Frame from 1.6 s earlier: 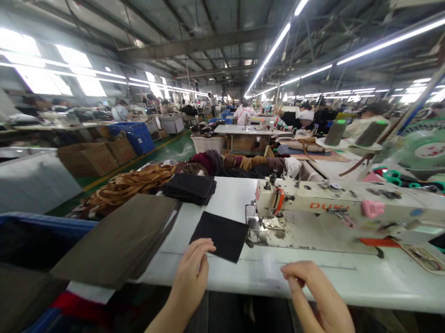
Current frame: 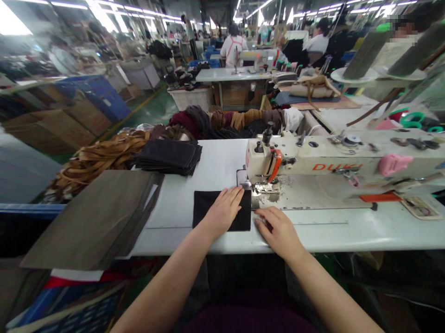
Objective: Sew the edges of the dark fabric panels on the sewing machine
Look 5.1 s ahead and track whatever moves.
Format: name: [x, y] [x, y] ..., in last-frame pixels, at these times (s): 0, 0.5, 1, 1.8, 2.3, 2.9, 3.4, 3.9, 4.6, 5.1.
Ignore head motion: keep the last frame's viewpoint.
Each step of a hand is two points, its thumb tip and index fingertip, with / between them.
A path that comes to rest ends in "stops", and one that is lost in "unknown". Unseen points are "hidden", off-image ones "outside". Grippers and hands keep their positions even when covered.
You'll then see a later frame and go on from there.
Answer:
left hand: [240, 206]/[245, 191] [203, 215]/[204, 197] [207, 220]/[203, 199] [212, 225]/[203, 200] [211, 225]/[202, 200] [230, 212]/[238, 199] [250, 213]/[256, 200] [253, 208]/[259, 198] stops
right hand: [260, 220]/[255, 215] [251, 208]/[251, 203] [247, 216]/[255, 225] [248, 223]/[255, 228] [249, 226]/[254, 229] [252, 226]/[257, 221] [259, 228]/[265, 223] [261, 224]/[267, 223] stops

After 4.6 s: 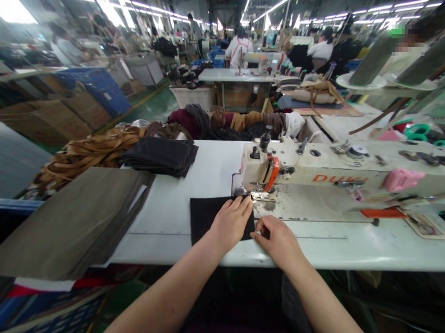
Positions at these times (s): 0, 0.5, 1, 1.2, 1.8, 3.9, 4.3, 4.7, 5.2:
dark folded fabric panel: [222, 220] [222, 220] [222, 217] [222, 216] [223, 201] [217, 206] [220, 212] [187, 154] [158, 151]
left hand: [247, 216]/[254, 203] [245, 216]/[252, 203] [245, 216]/[252, 204] [247, 237]/[252, 230] [240, 224]/[250, 217] [203, 166]/[203, 166] [217, 195]/[210, 191] [173, 151]/[163, 158] [132, 178]/[120, 172]
right hand: [254, 234]/[260, 234] [254, 233]/[261, 235] [256, 232]/[261, 234] [256, 231]/[260, 230] [256, 225]/[262, 231] unknown

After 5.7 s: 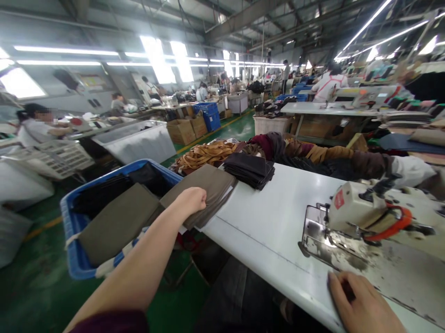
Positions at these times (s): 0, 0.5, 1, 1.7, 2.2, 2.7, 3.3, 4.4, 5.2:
olive and black fabric panel: [198, 192] [193, 188] [254, 254] [289, 255] [288, 255] [283, 255] [279, 253] [276, 253] [289, 239]
left hand: [201, 205]/[202, 204] [195, 189]/[195, 191] [263, 252]/[266, 253] [261, 250]/[262, 252] [282, 238]/[289, 227] [302, 246]/[297, 243] [300, 242]/[296, 243] [303, 265]/[317, 257] [319, 254]/[331, 249]
right hand: [330, 280]/[339, 287] [328, 280]/[337, 289] [291, 262]/[276, 248] [321, 287]/[330, 310] [321, 283]/[321, 296] [322, 288]/[327, 266] [320, 284]/[316, 266] [319, 285]/[316, 266] [332, 272]/[330, 256]

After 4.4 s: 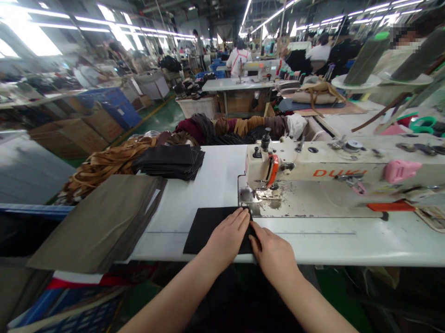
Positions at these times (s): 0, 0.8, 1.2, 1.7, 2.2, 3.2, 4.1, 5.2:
olive and black fabric panel: [219, 231] [228, 213] [227, 211] [227, 209] [228, 202] [228, 181] [228, 179] [237, 230]
left hand: [241, 229]/[250, 216] [251, 213]/[258, 203] [250, 211]/[258, 202] [248, 210]/[256, 201] [249, 227]/[256, 220] [245, 204]/[254, 197] [232, 185]/[243, 180] [225, 214]/[224, 205]
right hand: [254, 236]/[251, 222] [261, 221]/[259, 209] [261, 220]/[259, 208] [261, 223]/[259, 210] [260, 220]/[258, 209] [263, 217]/[258, 200] [264, 217]/[261, 202] [280, 217]/[278, 214]

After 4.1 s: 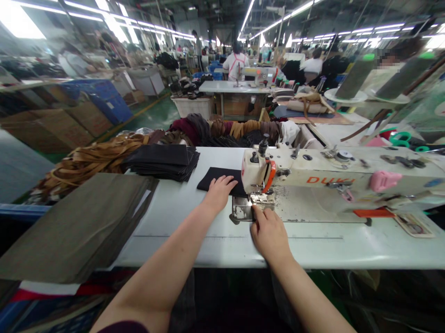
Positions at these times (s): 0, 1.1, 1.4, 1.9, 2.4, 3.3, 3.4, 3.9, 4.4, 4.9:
olive and black fabric panel: [223, 182] [230, 235] [231, 229] [229, 225] [229, 225] [224, 224] [223, 225] [223, 224] [223, 222] [223, 220]
left hand: [227, 188]/[238, 183] [219, 217]/[218, 208] [220, 225]/[213, 204] [223, 224]/[211, 204] [227, 228]/[212, 204] [248, 223]/[254, 210] [248, 223]/[254, 209] [250, 221]/[254, 208] [247, 218]/[254, 206] [246, 217]/[252, 204]
right hand: [258, 222]/[255, 206] [274, 221]/[272, 219] [262, 230]/[260, 235] [255, 236]/[263, 244] [255, 238]/[262, 244] [251, 235]/[261, 232] [251, 234]/[261, 232] [252, 231]/[261, 230] stops

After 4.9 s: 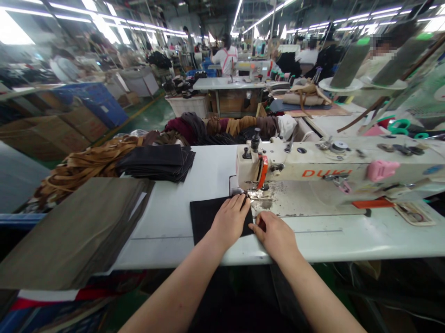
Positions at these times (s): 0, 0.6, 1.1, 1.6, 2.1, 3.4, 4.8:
olive and black fabric panel: [221, 218] [221, 211] [222, 196] [221, 185] [219, 183] [178, 153] [153, 159]
left hand: [244, 214]/[250, 201] [245, 231]/[250, 224] [239, 217]/[247, 209] [235, 205]/[246, 198] [234, 192]/[239, 191] [160, 159]/[160, 161] [99, 229]/[95, 231]
right hand: [252, 225]/[260, 226] [252, 219]/[250, 208] [254, 217]/[251, 205] [256, 217]/[252, 206] [256, 217]/[252, 206] [255, 218]/[253, 207] [260, 216]/[254, 207]

